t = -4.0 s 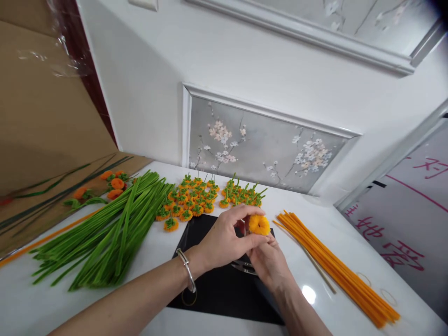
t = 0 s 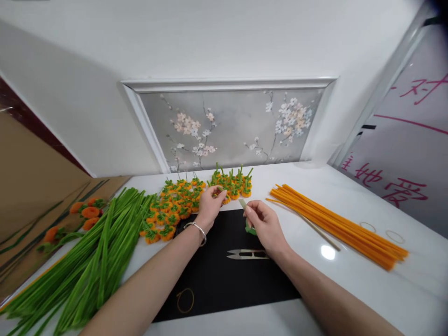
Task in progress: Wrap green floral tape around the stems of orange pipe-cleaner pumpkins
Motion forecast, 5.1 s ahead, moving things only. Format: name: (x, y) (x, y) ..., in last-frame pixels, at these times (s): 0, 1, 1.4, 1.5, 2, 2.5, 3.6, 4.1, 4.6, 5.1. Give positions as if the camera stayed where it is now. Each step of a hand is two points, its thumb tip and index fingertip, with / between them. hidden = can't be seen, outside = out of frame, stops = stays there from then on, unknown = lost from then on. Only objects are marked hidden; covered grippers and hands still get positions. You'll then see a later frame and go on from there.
orange pipe-cleaner pumpkin with green stem: (219, 195) (234, 213) (227, 217) (225, 217) (228, 220) (229, 223) (233, 228) stops
left hand: (228, 190)/(226, 190) (232, 228)/(233, 215) (230, 222)/(229, 210) (230, 221)/(228, 209) (229, 222)/(232, 218) (231, 225)/(233, 218) (231, 228)/(237, 227) (229, 225)/(233, 230) (232, 226)/(228, 219) (233, 231)/(237, 224)
right hand: (247, 206)/(247, 213) (241, 210)/(241, 213) (243, 210)/(243, 215) (244, 210)/(245, 215) (239, 220)/(237, 224) (238, 222)/(238, 226) (237, 223)/(245, 228) (238, 224)/(238, 229) (239, 224)/(233, 229) (241, 222)/(243, 231)

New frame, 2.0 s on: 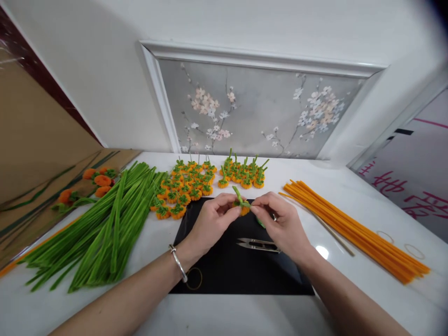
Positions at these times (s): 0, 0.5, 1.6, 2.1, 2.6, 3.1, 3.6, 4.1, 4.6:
orange pipe-cleaner pumpkin with green stem: (242, 206) (243, 210) (248, 214) (245, 216) (245, 216) (247, 215) (246, 213) (241, 214) (240, 215)
left hand: (244, 208)/(247, 204) (245, 212)/(247, 205) (245, 214)/(252, 214) (244, 211)/(247, 217) (247, 212)/(243, 205) (249, 218)/(254, 211) (246, 216)/(251, 210) (246, 221)/(248, 215) (248, 220)/(248, 216)
right hand: (254, 207)/(252, 212) (253, 209)/(253, 214) (253, 210)/(260, 217) (253, 211)/(252, 216) (255, 212)/(249, 216) (256, 210)/(259, 219) (255, 209)/(258, 217) (252, 212)/(252, 216) (251, 212)/(248, 218)

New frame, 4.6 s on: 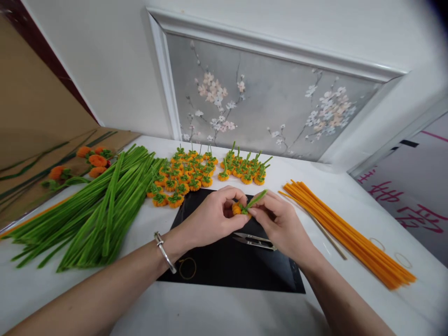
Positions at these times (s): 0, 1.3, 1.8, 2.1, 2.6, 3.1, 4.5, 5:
orange pipe-cleaner pumpkin with green stem: (240, 210) (244, 215) (245, 217) (247, 212) (247, 211) (248, 209) (247, 220) (239, 218)
left hand: (248, 216)/(248, 212) (250, 221)/(247, 206) (251, 225)/(247, 198) (258, 226)/(251, 203) (248, 200)/(247, 200) (252, 215)/(253, 211) (253, 216)/(252, 215) (249, 230)/(246, 222)
right hand: (251, 208)/(248, 214) (256, 210)/(253, 218) (257, 212)/(251, 214) (258, 210)/(255, 212) (255, 207)/(253, 212) (256, 206)/(257, 212) (255, 209)/(253, 217) (252, 213)/(250, 219)

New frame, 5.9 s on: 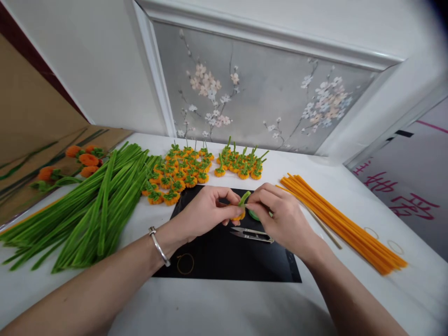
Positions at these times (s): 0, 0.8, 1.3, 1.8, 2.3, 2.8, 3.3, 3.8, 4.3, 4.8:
orange pipe-cleaner pumpkin with green stem: (238, 213) (234, 218) (233, 219) (234, 226) (235, 217) (229, 220) (232, 225) (233, 210) (240, 205) (233, 206)
left hand: (246, 211)/(240, 212) (244, 215)/(240, 218) (248, 216)/(235, 219) (247, 222)/(237, 226) (241, 215)/(234, 225) (236, 216)/(233, 225) (239, 220)/(234, 228) (248, 222)/(247, 207) (242, 197)/(245, 196) (248, 215)/(244, 212)
right hand: (252, 203)/(250, 211) (250, 207)/(245, 208) (250, 205)/(246, 212) (249, 208)/(235, 199) (238, 214)/(244, 208) (251, 214)/(239, 212) (241, 215)/(244, 218) (250, 209)/(246, 213) (252, 203)/(254, 208) (251, 206)/(251, 212)

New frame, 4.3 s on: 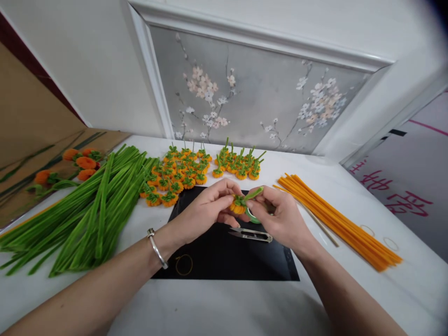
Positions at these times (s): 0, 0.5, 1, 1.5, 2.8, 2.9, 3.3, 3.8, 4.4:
orange pipe-cleaner pumpkin with green stem: (238, 205) (231, 207) (232, 214) (231, 219) (230, 221) (230, 223) (228, 227) (233, 215) (237, 210)
metal thread snips: (251, 234) (251, 234) (251, 234) (251, 234) (261, 262) stops
left hand: (239, 198)/(242, 196) (245, 215)/(242, 212) (249, 213)/(240, 215) (243, 211)/(234, 220) (243, 213)/(238, 219) (243, 215)/(237, 221) (241, 217)/(231, 226) (243, 208)/(240, 209) (240, 209)/(243, 204)
right hand: (250, 203)/(251, 208) (249, 206)/(249, 213) (247, 208)/(243, 210) (249, 206)/(249, 212) (260, 252)/(264, 248) (251, 231)/(254, 224) (235, 218)/(239, 214) (241, 207)/(244, 209) (245, 202)/(246, 207)

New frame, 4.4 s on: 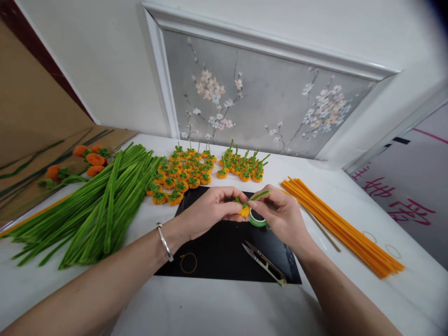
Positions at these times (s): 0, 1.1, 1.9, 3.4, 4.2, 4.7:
orange pipe-cleaner pumpkin with green stem: (243, 210) (238, 211) (236, 205) (236, 211) (236, 216) (239, 223)
left hand: (246, 209)/(249, 205) (244, 208)/(248, 208) (249, 211)/(247, 207) (247, 207)/(243, 209) (247, 212)/(244, 218) (253, 215)/(243, 219)
right hand: (251, 202)/(252, 208) (250, 204)/(246, 211) (250, 205)/(250, 213) (248, 201)/(245, 199) (247, 204)/(245, 208) (244, 215)/(247, 210)

